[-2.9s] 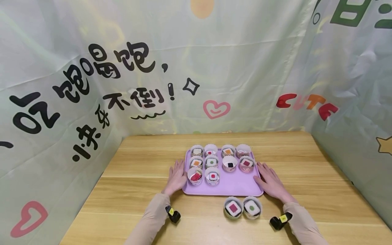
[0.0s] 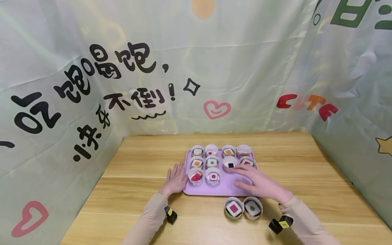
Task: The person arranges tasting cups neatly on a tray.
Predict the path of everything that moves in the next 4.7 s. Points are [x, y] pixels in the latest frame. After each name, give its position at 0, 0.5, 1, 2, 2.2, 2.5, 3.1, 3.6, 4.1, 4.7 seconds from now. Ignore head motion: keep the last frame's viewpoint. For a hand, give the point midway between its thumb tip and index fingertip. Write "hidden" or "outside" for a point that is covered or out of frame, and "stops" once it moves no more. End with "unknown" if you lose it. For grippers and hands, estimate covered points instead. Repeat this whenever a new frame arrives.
green tasting cup with red-square sushi: [234, 208] [234, 208] [234, 208] [233, 209] [233, 208] [233, 208] [231, 206] [232, 200] [236, 188] [237, 178]
right hand: [236, 178] [232, 197] [232, 212] [234, 218] [233, 218] [233, 216] [232, 213] [232, 204] [235, 191] [236, 181]

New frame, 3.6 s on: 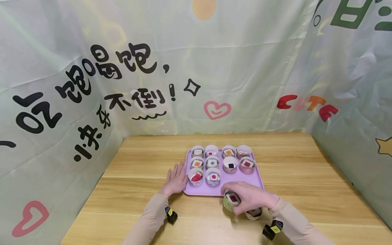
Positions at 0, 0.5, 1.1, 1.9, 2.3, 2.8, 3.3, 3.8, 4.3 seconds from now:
green tasting cup with red-square sushi: [232, 200] [236, 189] [237, 179] [235, 176] [233, 177] stops
right hand: [232, 204] [235, 192] [237, 181] [234, 178] [233, 180] [232, 182] [232, 181] stops

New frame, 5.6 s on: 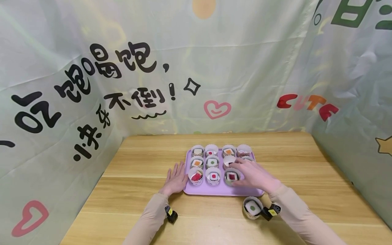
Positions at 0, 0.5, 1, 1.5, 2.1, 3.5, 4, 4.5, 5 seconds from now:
tasting cup with green-dot sushi: [253, 208] [253, 208] [253, 208] [253, 208] [253, 208] [251, 208] [251, 207] [251, 204] [252, 198]
right hand: [234, 177] [239, 179] [243, 187] [244, 199] [246, 211] [252, 217] [253, 216] [252, 211] [253, 204]

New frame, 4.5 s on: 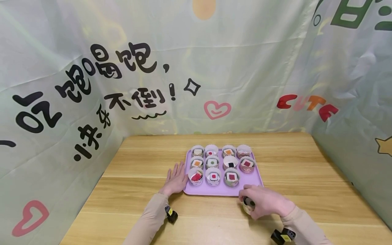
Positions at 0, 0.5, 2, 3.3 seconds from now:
tasting cup with green-dot sushi: [251, 204] [252, 198] [254, 182] [252, 178]
right hand: [252, 211] [253, 204] [253, 182] [251, 176]

